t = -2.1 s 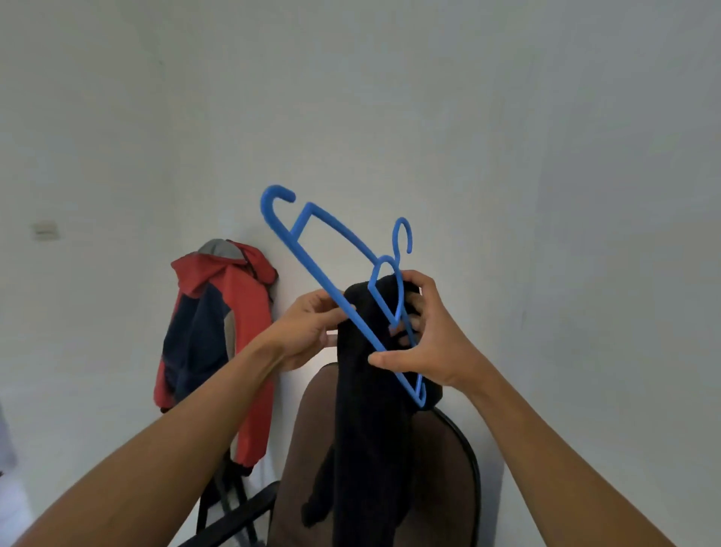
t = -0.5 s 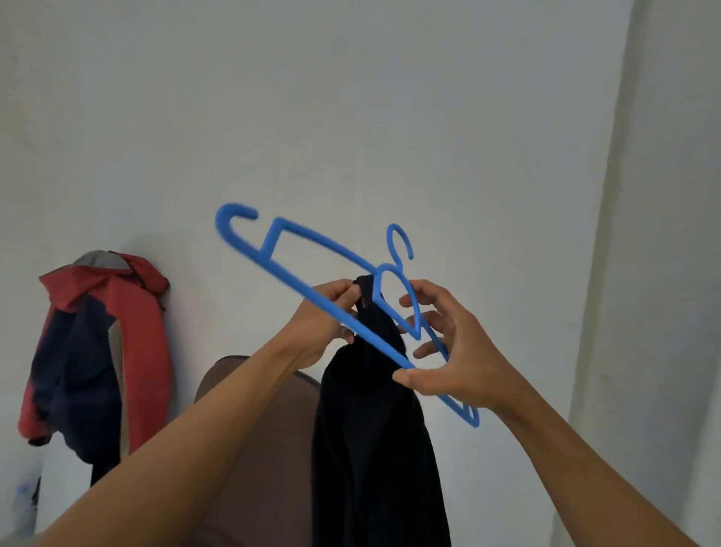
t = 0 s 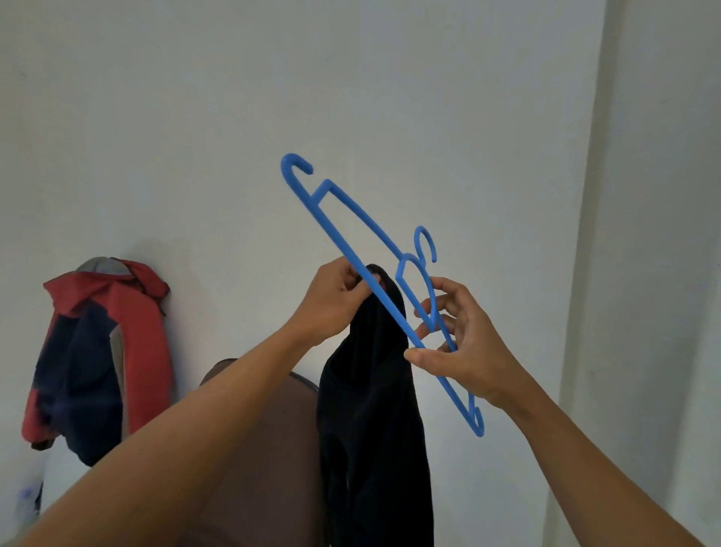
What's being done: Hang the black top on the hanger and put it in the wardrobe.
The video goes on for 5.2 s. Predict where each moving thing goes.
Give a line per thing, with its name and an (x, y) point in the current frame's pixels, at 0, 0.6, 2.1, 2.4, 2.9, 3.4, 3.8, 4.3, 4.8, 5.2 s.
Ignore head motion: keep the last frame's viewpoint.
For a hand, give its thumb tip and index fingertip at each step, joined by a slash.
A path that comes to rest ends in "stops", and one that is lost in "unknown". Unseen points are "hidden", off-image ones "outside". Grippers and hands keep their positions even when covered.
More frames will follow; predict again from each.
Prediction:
blue plastic hanger: (397, 295) (396, 285) (478, 299) (421, 298) (427, 280) (399, 262) (369, 261) (373, 262) (410, 247) (422, 246)
black long-sleeved top: (375, 429) (356, 411) (351, 413) (339, 408) (355, 391) (345, 389) (324, 381) (351, 389) (410, 389) (423, 389)
left hand: (375, 275)/(370, 286) (374, 256)/(352, 262) (335, 306)/(367, 254) (377, 301)/(398, 249) (406, 297)/(411, 217) (354, 294)/(371, 217) (319, 293)/(336, 217) (327, 296)/(335, 221) (382, 289)/(378, 207) (340, 237)/(351, 231)
right hand: (404, 352)/(422, 284) (401, 352)/(378, 293) (477, 352)/(494, 262) (423, 347)/(438, 254) (394, 319)/(444, 246) (422, 328)/(451, 303) (468, 331)/(484, 327) (431, 297)/(438, 293) (417, 292)/(408, 213) (439, 290)/(439, 225)

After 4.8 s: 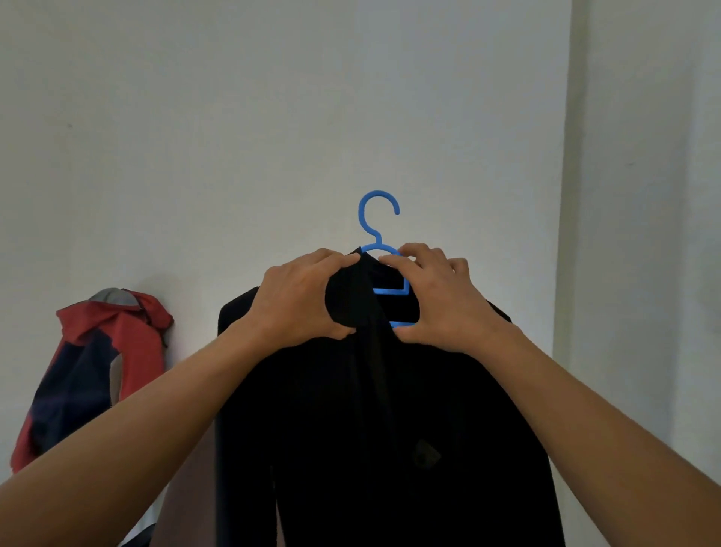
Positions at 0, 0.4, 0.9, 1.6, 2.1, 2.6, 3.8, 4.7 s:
blue plastic hanger: (383, 288) (395, 287) (418, 300) (405, 278) (376, 285) (383, 283) (472, 283) outside
black long-sleeved top: (377, 423) (390, 423) (405, 436) (382, 396) (347, 374) (334, 383) (407, 407) outside
left hand: (356, 325)/(355, 251) (321, 277)/(331, 272) (332, 294)/(335, 285) (353, 267)/(358, 262) (326, 267)/(337, 262) (338, 270)/(348, 259) (443, 319)/(445, 260) outside
right hand: (388, 329)/(382, 258) (410, 329)/(412, 269) (429, 345)/(434, 277) (480, 306)/(492, 285) (490, 274)/(480, 278) (402, 282)/(408, 261) (473, 329)/(493, 228) outside

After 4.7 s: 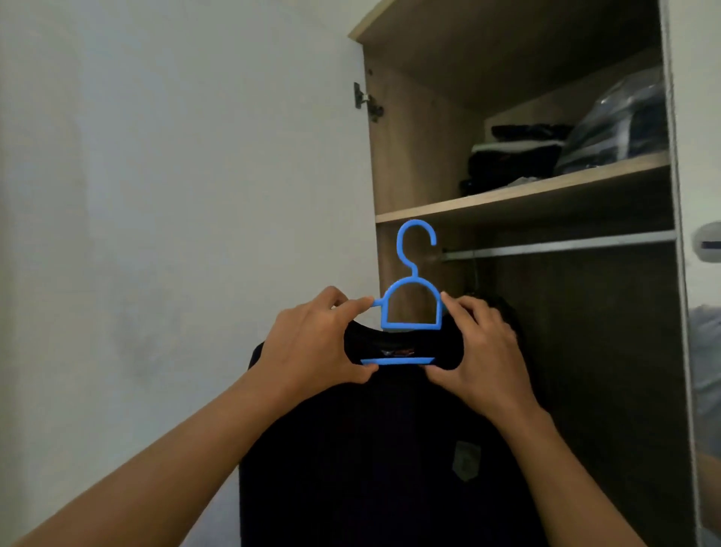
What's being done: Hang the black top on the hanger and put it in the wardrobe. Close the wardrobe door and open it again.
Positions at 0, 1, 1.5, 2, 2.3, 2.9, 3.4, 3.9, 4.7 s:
blue plastic hanger: (410, 321) (481, 296) (458, 298) (464, 299) (453, 291) (459, 296) (459, 296) (459, 296) hidden
black long-sleeved top: (389, 451) (470, 376) (455, 378) (460, 385) (452, 389) (432, 447) (432, 447) (432, 447) hidden
white wardrobe door (left-hinged): (231, 259) (231, 259) (231, 259) (231, 259) (231, 259) (231, 259) (316, 321) (375, 323) (486, 374)
left hand: (377, 369)/(371, 295) (464, 318)/(462, 291) (450, 317)/(450, 295) (449, 322)/(447, 310) (422, 306)/(413, 276) (100, 354)/(69, 298) (100, 435)/(81, 331) outside/(299, 367) (621, 530)/(637, 389)
right hand: (424, 365)/(444, 294) (486, 328)/(489, 289) (460, 320)/(466, 285) (478, 319)/(481, 285) (450, 301)/(459, 269) (161, 371)/(178, 314) (110, 397)/(126, 342) (303, 447)/(314, 363) (694, 501)/(688, 342)

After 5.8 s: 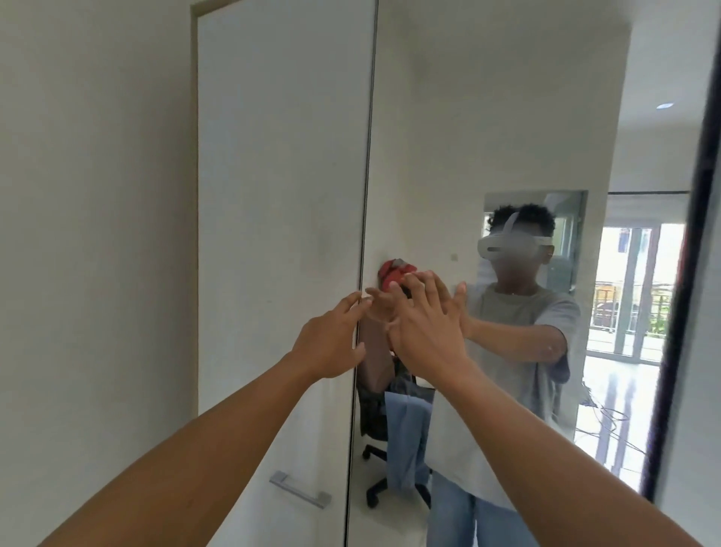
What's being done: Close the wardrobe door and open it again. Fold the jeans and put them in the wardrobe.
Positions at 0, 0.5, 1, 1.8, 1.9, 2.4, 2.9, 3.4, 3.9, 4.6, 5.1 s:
white wardrobe door (left-hinged): (279, 288) (349, 467) stops
white wardrobe door (right-hinged): (699, 395) (699, 395) (699, 395) outside outside outside hidden hidden hidden hidden hidden
left hand: (367, 340)/(369, 293) (603, 444)/(605, 375) outside outside outside outside unknown
right hand: (395, 318)/(394, 279) (649, 428)/(648, 365) outside outside outside outside unknown

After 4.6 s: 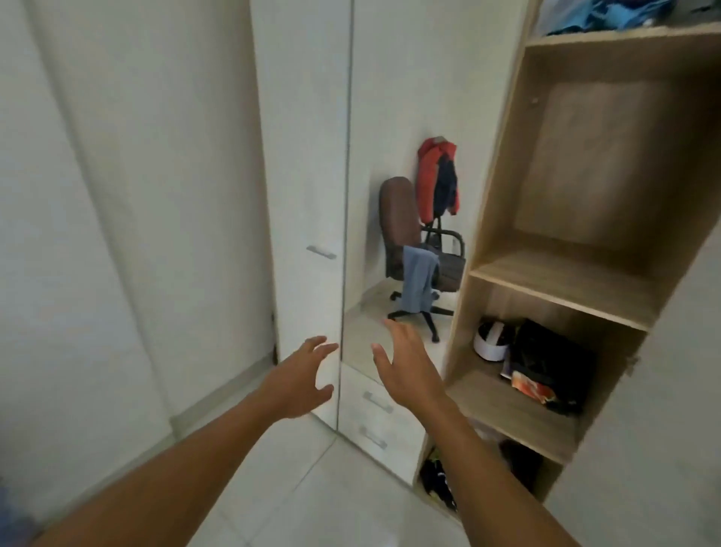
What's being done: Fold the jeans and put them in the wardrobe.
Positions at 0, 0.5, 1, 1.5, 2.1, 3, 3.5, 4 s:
left hand: (336, 385)/(337, 340) outside outside outside outside outside outside outside
right hand: (377, 340)/(384, 316) (37, 423)/(51, 392) outside outside outside outside outside outside

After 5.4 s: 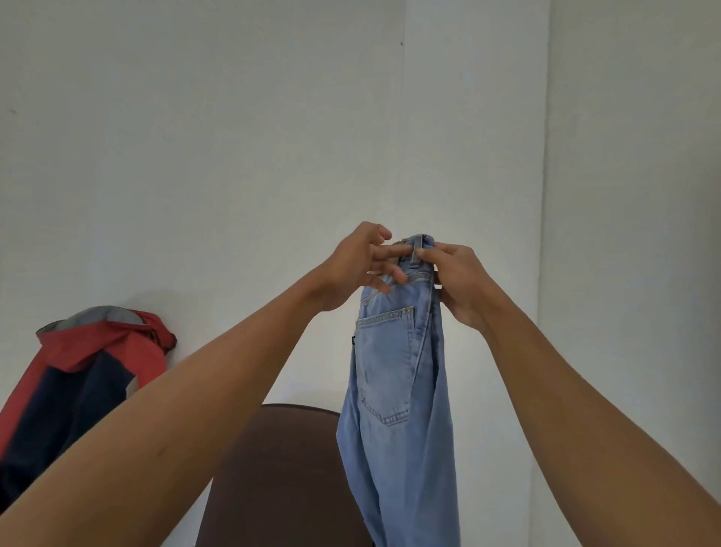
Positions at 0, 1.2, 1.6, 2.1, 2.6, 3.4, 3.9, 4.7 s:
light blue jeans: (400, 389) (397, 354) (390, 355) (422, 383) (426, 345) (424, 381) (386, 400) (380, 416)
left hand: (383, 243)/(391, 243) (386, 246)/(386, 208) (375, 231)/(375, 194) (364, 264)/(348, 294) (402, 308)/(373, 293) (399, 264)/(360, 211) (339, 259)/(315, 244) (366, 272)/(337, 229)
right hand: (419, 251)/(403, 251) (439, 368)/(485, 301) (441, 372)/(491, 305) (445, 308)/(451, 263) (446, 256)/(475, 216) (470, 281)/(488, 256) (443, 303)/(451, 261) (449, 305)/(470, 265)

